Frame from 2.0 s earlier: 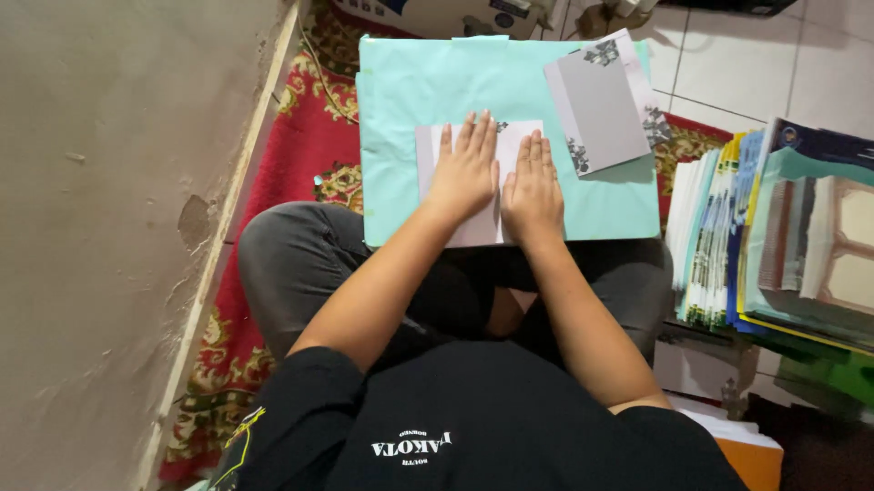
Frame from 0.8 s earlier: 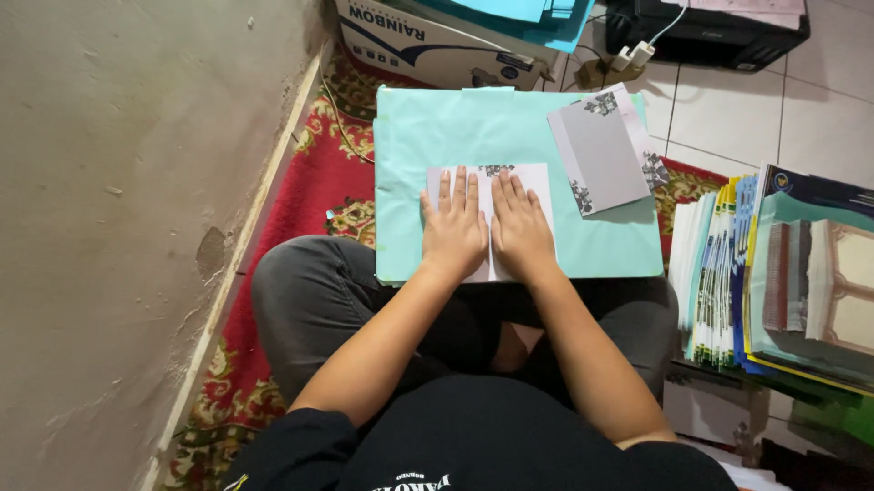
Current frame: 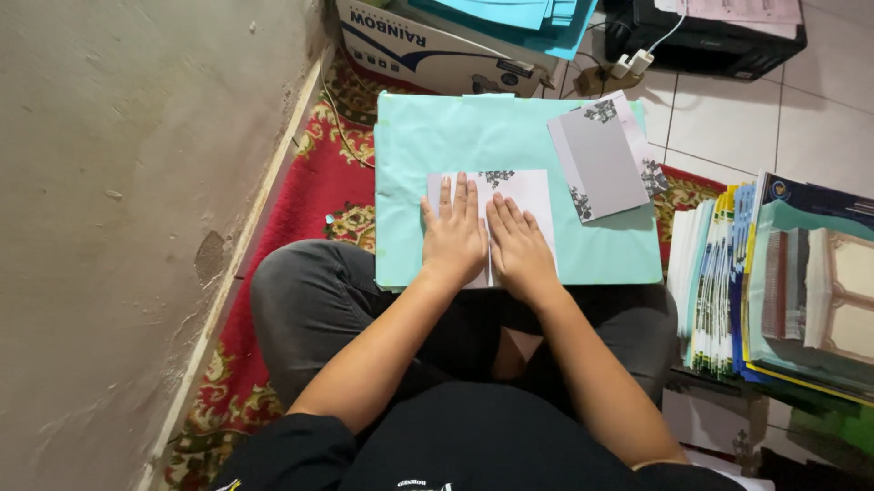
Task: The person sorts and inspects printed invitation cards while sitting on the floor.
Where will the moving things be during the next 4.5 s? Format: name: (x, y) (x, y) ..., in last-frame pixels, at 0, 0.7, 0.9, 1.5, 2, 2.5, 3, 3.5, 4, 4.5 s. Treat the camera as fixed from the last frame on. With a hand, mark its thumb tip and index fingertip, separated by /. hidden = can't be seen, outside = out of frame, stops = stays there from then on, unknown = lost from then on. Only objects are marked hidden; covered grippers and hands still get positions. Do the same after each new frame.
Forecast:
pale lilac floral invitation card: (605, 161) (605, 161) (605, 161) (605, 161) (605, 161) (605, 161) (605, 161) (605, 161) (602, 156) (647, 146)
left hand: (481, 221)/(472, 183) (481, 221)/(472, 182) (478, 221)/(470, 182) (509, 253)/(508, 216) (508, 208)/(504, 175) (485, 228)/(478, 190) (482, 229)/(477, 191) stops
right hand: (491, 240)/(487, 203) (487, 217)/(487, 183) (505, 200)/(511, 168) (516, 212)/(527, 178) (515, 213)/(527, 177) (494, 244)/(489, 207) (490, 244)/(489, 208) (489, 215)/(491, 184) (571, 203)/(629, 166) (668, 183)/(671, 174)

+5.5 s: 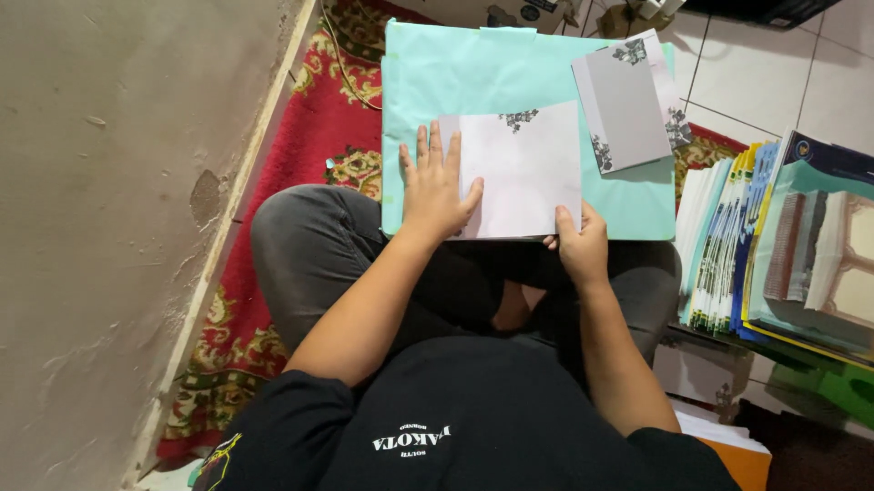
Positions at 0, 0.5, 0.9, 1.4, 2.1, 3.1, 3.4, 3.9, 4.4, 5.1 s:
left hand: (481, 182)/(456, 135) (483, 182)/(458, 134) (485, 183)/(458, 134) (490, 184)/(457, 132) (490, 182)/(453, 132) (512, 180)/(509, 137) (495, 175)/(493, 137) stops
right hand: (562, 206)/(556, 211) (553, 208)/(550, 215) (558, 213)/(581, 186) (518, 171)/(508, 132) (512, 154)/(502, 118) (541, 170)/(546, 134) (512, 191)/(512, 151) (499, 159)/(503, 120) (500, 158)/(503, 119) (510, 141)/(525, 109)

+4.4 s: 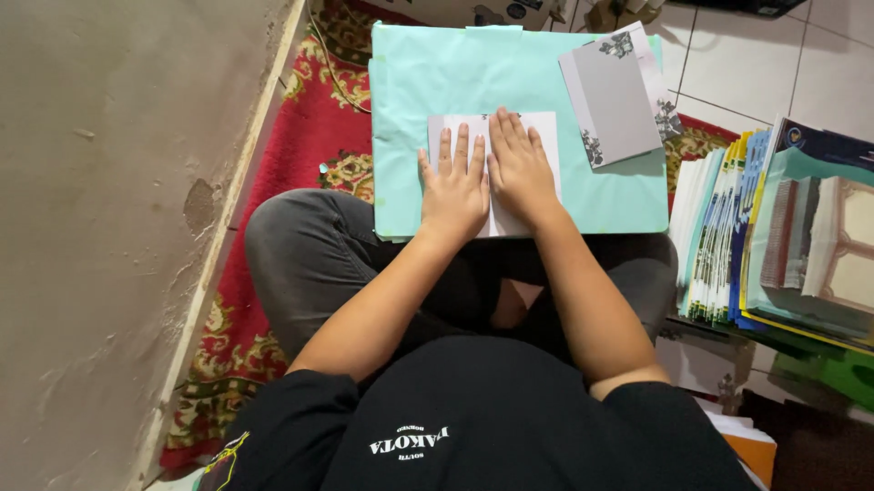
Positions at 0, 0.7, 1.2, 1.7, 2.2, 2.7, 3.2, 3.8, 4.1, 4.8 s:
left hand: (486, 176)/(483, 137) (487, 177)/(482, 139) (509, 134)/(511, 106) (487, 169)/(485, 130) (482, 169)/(479, 131) (483, 172)/(479, 131) (501, 146)/(499, 111) (498, 178)/(493, 136) (498, 182)/(495, 139) (491, 174)/(476, 132)
right hand: (490, 156)/(491, 118) (498, 139)/(512, 107) (522, 162)/(539, 127) (494, 182)/(497, 142) (484, 152)/(487, 112) (488, 160)/(497, 118) (524, 165)/(542, 131) (511, 176)/(515, 139) (506, 164)/(498, 124) (502, 170)/(498, 133)

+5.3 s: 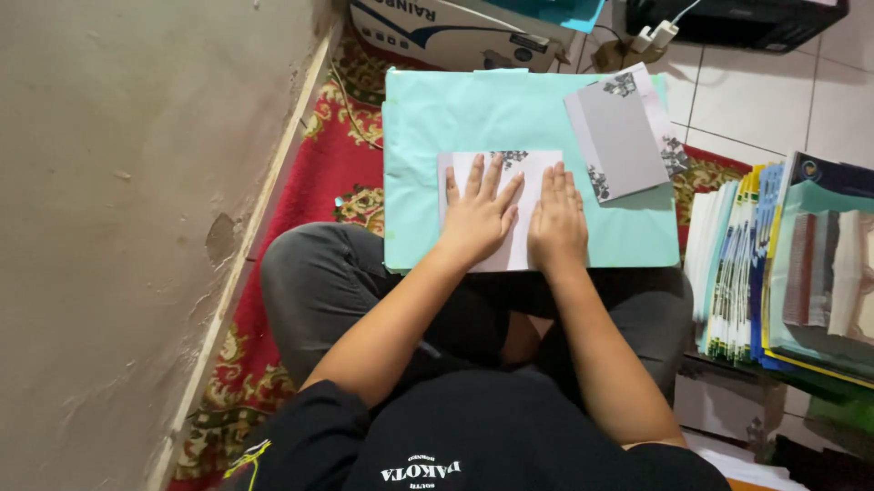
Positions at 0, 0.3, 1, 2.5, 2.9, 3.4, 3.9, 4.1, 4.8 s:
pale lilac floral invitation card: (624, 136) (624, 136) (624, 136) (624, 136) (624, 136) (624, 136) (614, 133) (650, 125) (514, 209)
left hand: (518, 208)/(522, 178) (519, 194)/(523, 157) (495, 211)/(493, 173) (515, 243)/(513, 201) (520, 182)/(515, 142) (497, 229)/(503, 191) (497, 232)/(502, 193) (496, 233)/(502, 195) (453, 199)/(442, 163)
right hand: (539, 206)/(548, 171) (539, 205)/(547, 170) (510, 189)/(503, 154) (526, 215)/(530, 178) (526, 213)/(530, 175) (538, 205)/(538, 178) (597, 171)/(640, 149) (661, 150)/(661, 162) (574, 229)/(574, 210)

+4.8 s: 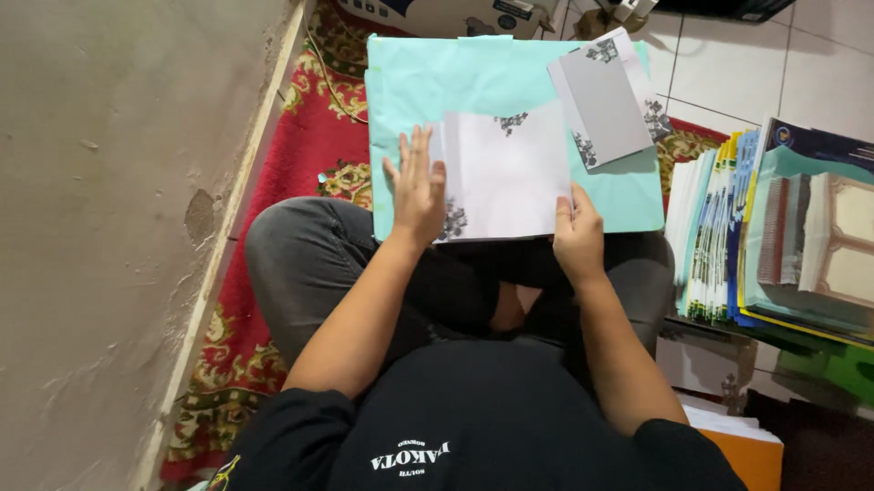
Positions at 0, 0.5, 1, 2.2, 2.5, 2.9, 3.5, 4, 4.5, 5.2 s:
left hand: (443, 164)/(430, 128) (468, 186)/(447, 144) (471, 187)/(446, 144) (482, 188)/(450, 142) (482, 186)/(449, 143) (482, 187)/(450, 143) (493, 175)/(478, 138) (488, 181)/(485, 142) (483, 178)/(476, 138) (481, 176)/(474, 136)
right hand: (564, 193)/(563, 174) (553, 202)/(564, 172) (550, 200)/(562, 172) (496, 192)/(489, 158) (502, 155)/(488, 123) (498, 193)/(487, 156) (522, 166)/(530, 130) (519, 167)/(528, 130) (499, 174)/(485, 135) (501, 144)/(495, 111)

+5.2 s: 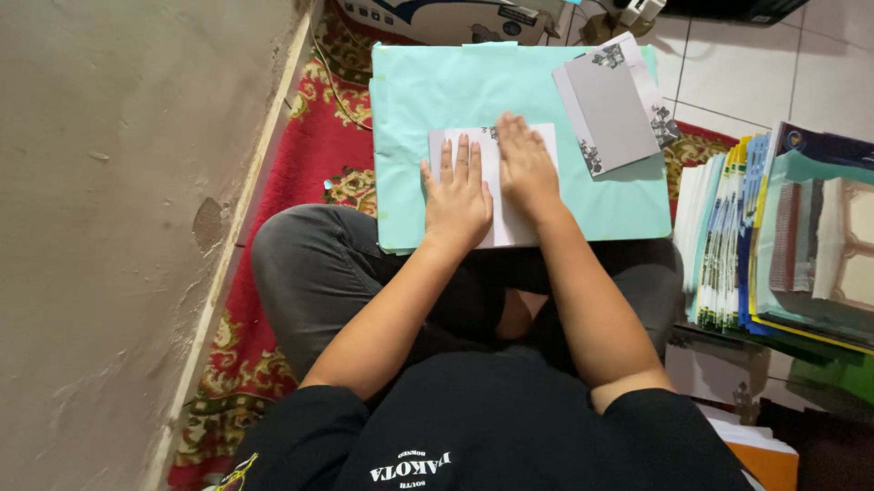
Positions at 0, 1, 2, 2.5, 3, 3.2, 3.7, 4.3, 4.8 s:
left hand: (485, 185)/(477, 145) (487, 183)/(484, 146) (487, 185)/(482, 146) (487, 184)/(481, 146) (510, 164)/(509, 127) (492, 185)/(489, 146) (491, 185)/(486, 146) (490, 186)/(486, 145) (506, 169)/(500, 132)
right hand: (504, 153)/(498, 119) (518, 182)/(532, 146) (501, 169)/(499, 131) (523, 207)/(536, 166) (520, 206)/(537, 166) (520, 206)/(537, 165) (505, 169)/(501, 135) (497, 173)/(495, 137) (524, 183)/(540, 147)

